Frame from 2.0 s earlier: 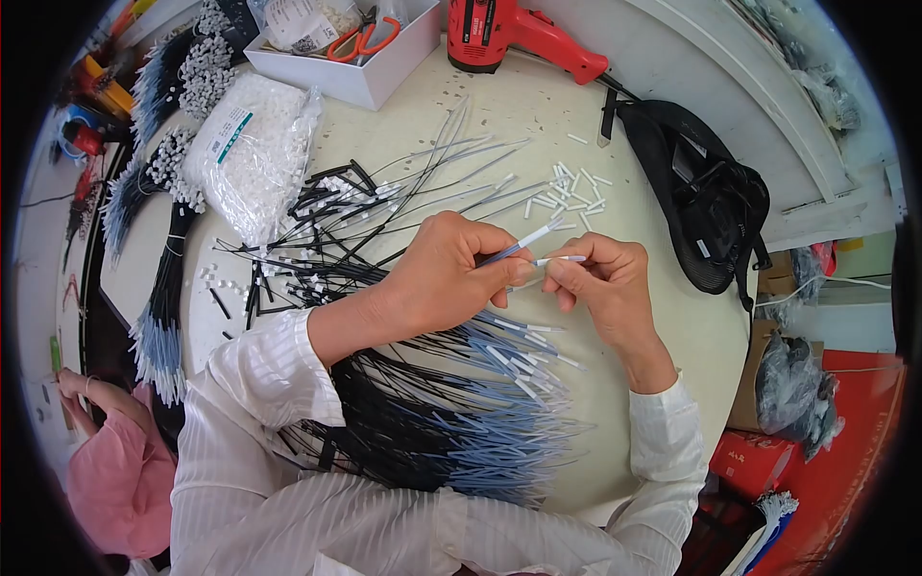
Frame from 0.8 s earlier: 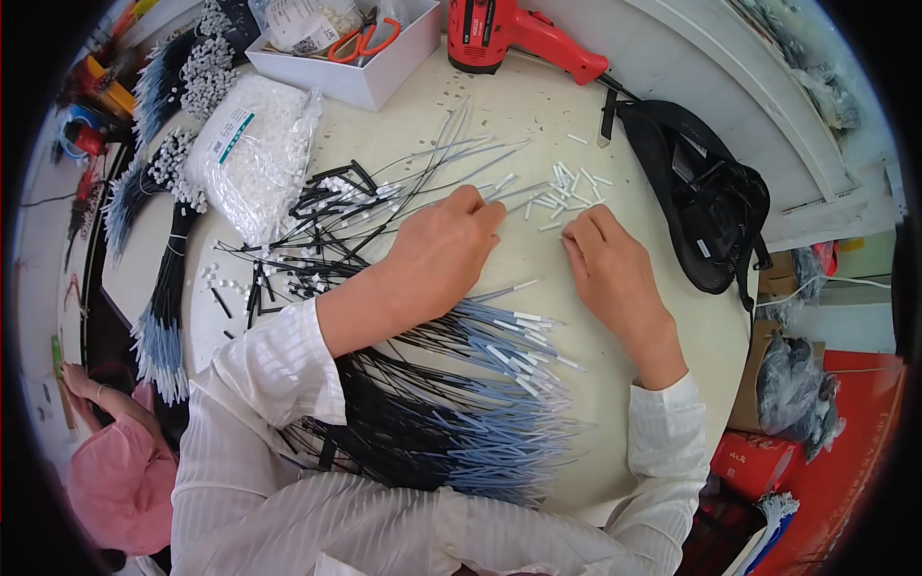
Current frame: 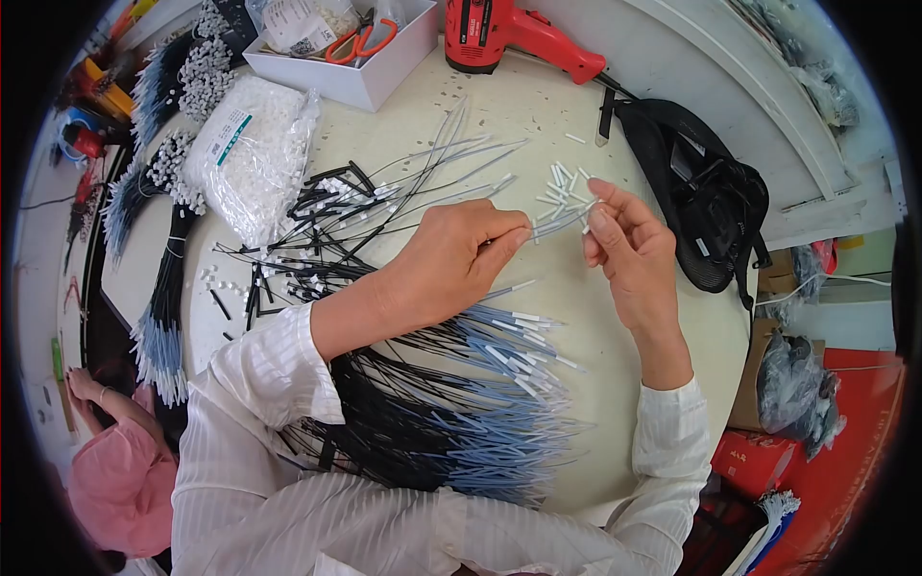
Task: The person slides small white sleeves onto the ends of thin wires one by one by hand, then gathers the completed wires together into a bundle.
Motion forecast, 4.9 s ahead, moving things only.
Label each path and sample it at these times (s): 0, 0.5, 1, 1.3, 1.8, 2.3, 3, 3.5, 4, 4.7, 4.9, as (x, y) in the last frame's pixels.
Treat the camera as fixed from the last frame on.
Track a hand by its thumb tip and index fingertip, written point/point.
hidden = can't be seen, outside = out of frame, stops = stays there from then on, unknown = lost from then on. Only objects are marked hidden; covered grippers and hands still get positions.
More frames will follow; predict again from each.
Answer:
black wire with blue ends: (536, 230) (540, 233) (544, 238) (546, 240) (545, 250) (541, 249) (540, 262) (491, 292) stops
black wire with blue ends: (461, 194) (461, 194) (461, 194) (461, 194) (461, 194) (461, 194) (461, 194) (473, 191) (511, 219) (530, 228) (530, 233)
small white sleeve: (586, 229) (595, 232) (585, 230) (586, 225) (572, 242) (588, 238) (566, 254) (524, 284) stops
left hand: (520, 241)/(519, 240) (523, 240)/(516, 242) (534, 253)/(534, 247) (535, 254)/(532, 257) (536, 262)/(532, 266) (528, 266)/(524, 271) (535, 274)/(522, 286) (481, 227)/(486, 199) (500, 228)/(511, 217) (525, 240)/(521, 234) (532, 243)/(533, 233)
right hand: (594, 211)/(593, 183) (601, 215)/(583, 207) (597, 221)/(587, 204) (601, 223)/(598, 202) (584, 239)/(580, 220) (594, 239)/(585, 233) (555, 259)/(550, 259) (595, 225)/(599, 217) (594, 242)/(595, 237) (606, 208)/(602, 206) (602, 210)/(594, 209)

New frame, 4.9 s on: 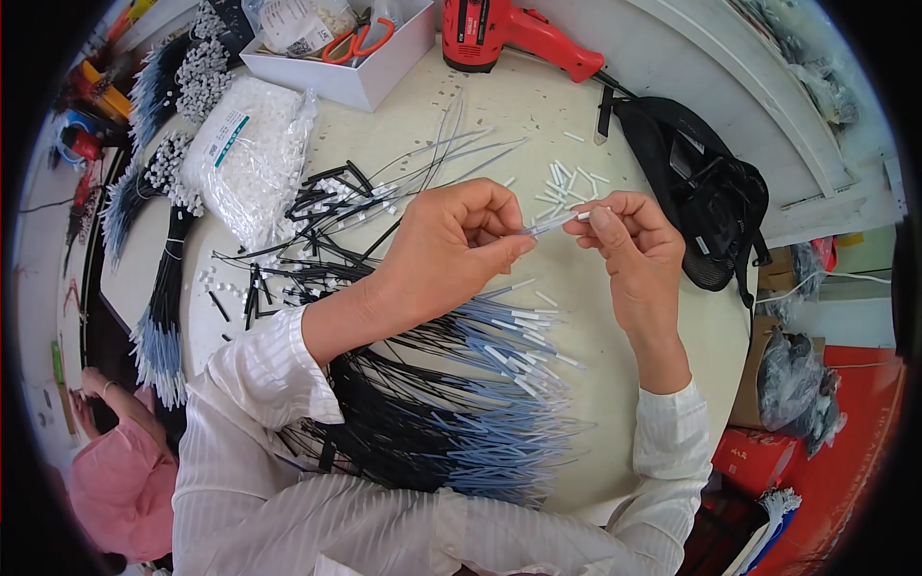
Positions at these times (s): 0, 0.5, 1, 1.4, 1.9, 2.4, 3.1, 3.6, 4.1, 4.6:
black wire with blue ends: (529, 232) (536, 232) (535, 232) (534, 235) (534, 238) (533, 242) (534, 253) (529, 258) (508, 252) (480, 274)
small white sleeve: (585, 216) (587, 216) (586, 220) (585, 224) (581, 225) (571, 238) (556, 250) (551, 256) (535, 245) (527, 285)
left hand: (531, 242)/(532, 232) (525, 244)/(528, 235) (524, 242)/(527, 233) (519, 244)/(522, 237) (520, 250)/(520, 242) (521, 253)/(522, 245) (521, 262)/(525, 245) (518, 266)/(518, 244) (512, 254)/(511, 249) (454, 175)/(443, 132)
right hand: (601, 209)/(594, 208) (603, 212)/(597, 208) (604, 215)/(597, 211) (601, 218)/(592, 217) (596, 221)/(586, 220) (570, 241)/(560, 236) (559, 250)/(547, 251) (544, 255)/(535, 262) (551, 299)/(565, 293) (573, 269)/(584, 271)

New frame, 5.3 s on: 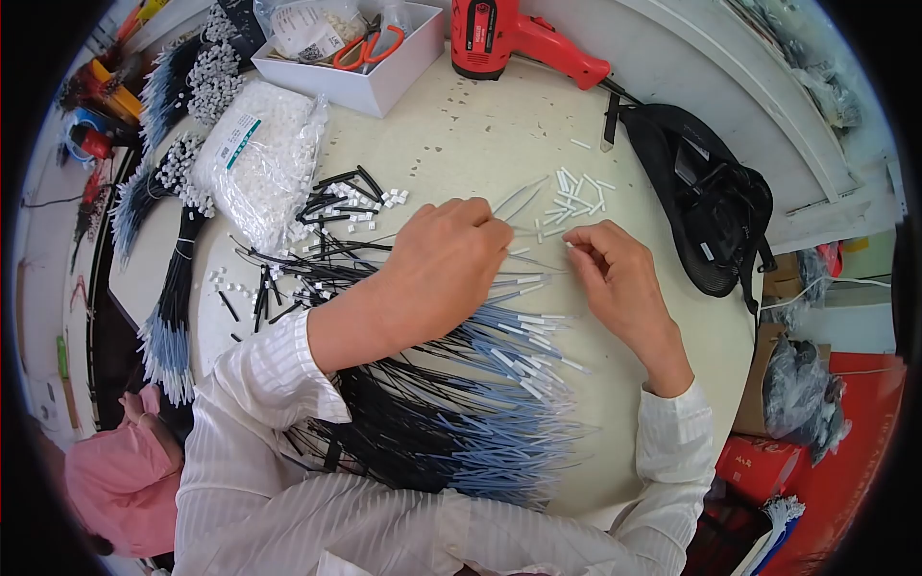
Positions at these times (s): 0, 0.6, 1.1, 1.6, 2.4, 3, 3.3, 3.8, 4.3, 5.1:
black wire with blue ends: (507, 251) (526, 243) (535, 228) (542, 238) (548, 245) (546, 264) (545, 265) (540, 259) (538, 267) (497, 260)
black wire with blue ends: hidden hidden hidden hidden hidden (482, 225) (482, 225) (482, 225) (482, 225) (508, 237)
black wire with blue ends: (506, 209) (486, 186) stops
small white sleeve: (569, 245) (572, 237) (596, 224) (591, 227) (589, 235) (578, 256) (573, 258) (566, 254) (558, 264) (524, 248)
left hand: (499, 253)/(496, 244) (512, 236)/(517, 228) (520, 242)/(532, 225) (531, 253)/(535, 258) (537, 253)/(539, 266) (534, 276)/(531, 285) (535, 276)/(531, 287) (532, 270)/(528, 286) (533, 277)/(528, 289) (494, 249)/(495, 230)
right hand: (577, 254)/(578, 243) (587, 227)/(587, 228) (613, 223)/(611, 217) (603, 226)/(602, 217) (603, 230)/(597, 224) (560, 262)/(558, 259) (556, 266)/(552, 262) (568, 254)/(559, 250) (553, 268)/(546, 264) (573, 253)/(573, 243)

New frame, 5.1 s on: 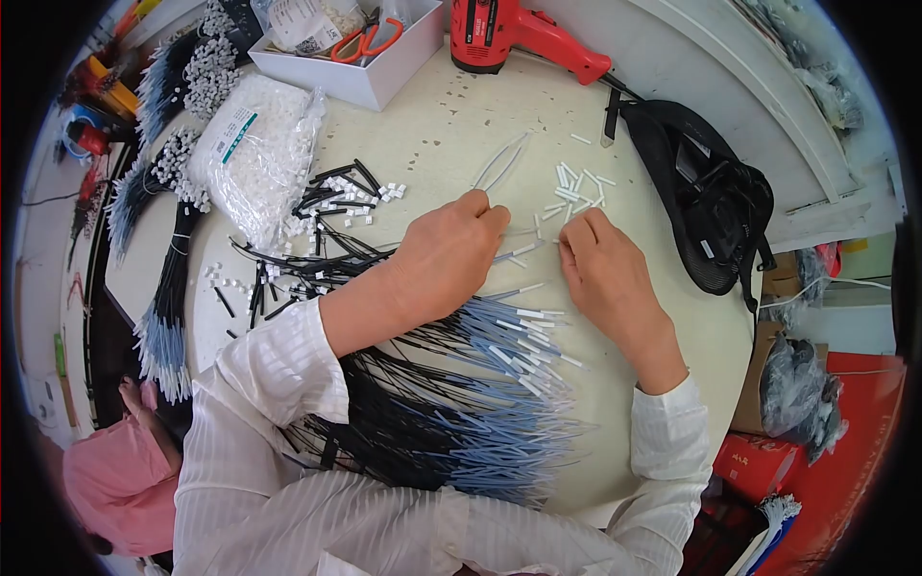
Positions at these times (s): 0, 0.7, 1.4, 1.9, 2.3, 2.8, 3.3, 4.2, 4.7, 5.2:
black wire with blue ends: (507, 232) (528, 224) (537, 233) (538, 235) (539, 239) (538, 253) (500, 279) (500, 279) hidden hidden
black wire with blue ends: (488, 177) (488, 177) (488, 177) (488, 177) (488, 177) (488, 177) (501, 177) (507, 204) (522, 218) (532, 236)
small white sleeve: (581, 210) (574, 223) (566, 232) (571, 233) (567, 238) (555, 255) (539, 277) (539, 277) hidden hidden
left hand: (492, 244)/(493, 225) (520, 229)/(522, 216) (522, 242)/(522, 240) (524, 246)/(520, 245) (527, 251)/(528, 246) (528, 263)/(527, 262) (490, 212)/(489, 194) (475, 218)/(473, 212) (506, 245)/(500, 237) (531, 251)/(535, 237)
right hand: (573, 249)/(573, 239) (582, 223)/(576, 219) (578, 234)/(574, 226) (580, 232)/(576, 230) (570, 240)/(564, 237) (549, 255)/(544, 251) (576, 224)/(584, 207) (585, 228)/(580, 214) (608, 207)/(594, 195) (571, 231)/(563, 223)

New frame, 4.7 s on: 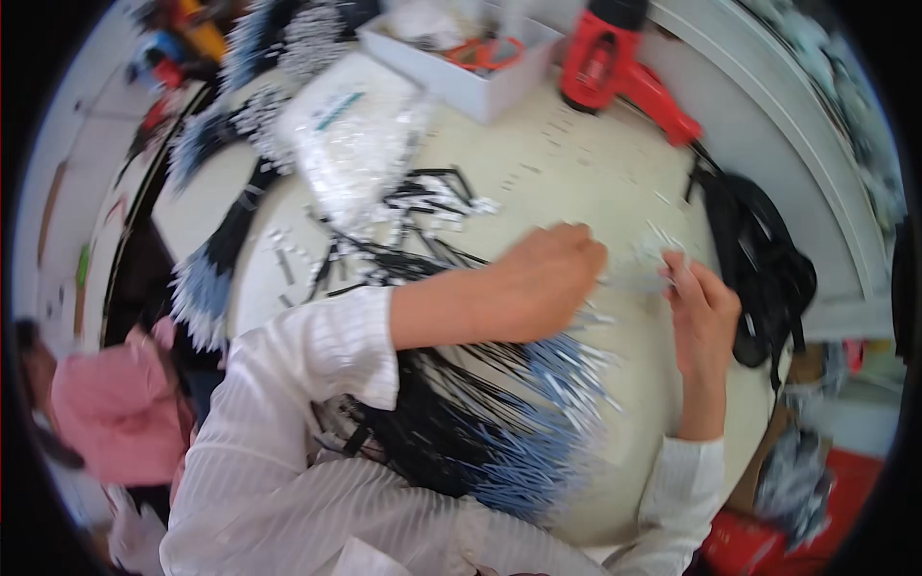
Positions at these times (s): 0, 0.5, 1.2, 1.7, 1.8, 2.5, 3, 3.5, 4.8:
black wire with blue ends: (611, 264) (623, 282) (631, 282) (625, 297) (626, 300) (619, 300) (614, 307) (608, 312) hidden
small white sleeve: hidden hidden (667, 286) (647, 304) (643, 305) (633, 305) (618, 310) (618, 315) hidden
left hand: (584, 283)/(581, 275) (610, 295)/(614, 283) (609, 287)/(618, 287) (607, 300)/(610, 296) (608, 304)/(611, 299) (593, 301)/(591, 303) (587, 311)/(595, 311) (594, 317)/(593, 314) (579, 295)/(581, 286)
right hand: (679, 269)/(668, 255) (647, 285)/(641, 276) (674, 296)/(673, 283) (654, 313)/(654, 307) (648, 313)/(649, 308) (638, 315)/(640, 306) (624, 318)/(625, 315) (626, 317)/(625, 307) (625, 312)/(626, 300)

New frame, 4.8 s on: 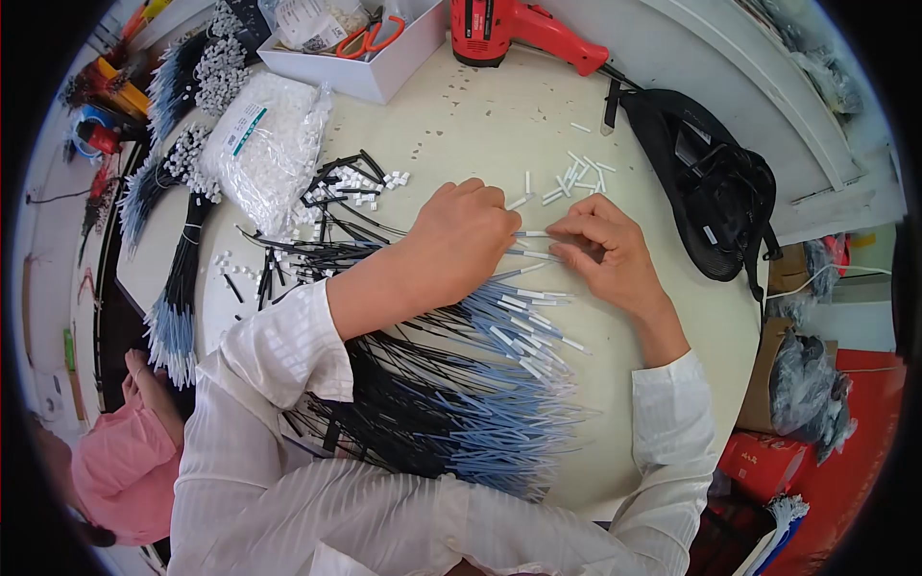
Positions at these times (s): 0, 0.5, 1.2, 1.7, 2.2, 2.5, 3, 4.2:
bunch of sleeved black and blue wires: (516, 239) (529, 243) (495, 239) (472, 236) stops
left hand: (505, 241)/(506, 231) (514, 241)/(520, 235) (557, 181)/(569, 143) unknown
right hand: (560, 248)/(557, 235) (561, 246)/(560, 240) (557, 247)/(554, 238) (562, 248)/(558, 225) (356, 378)/(338, 330) (354, 319)/(352, 297) (426, 310)/(435, 308) (516, 227)/(511, 212)

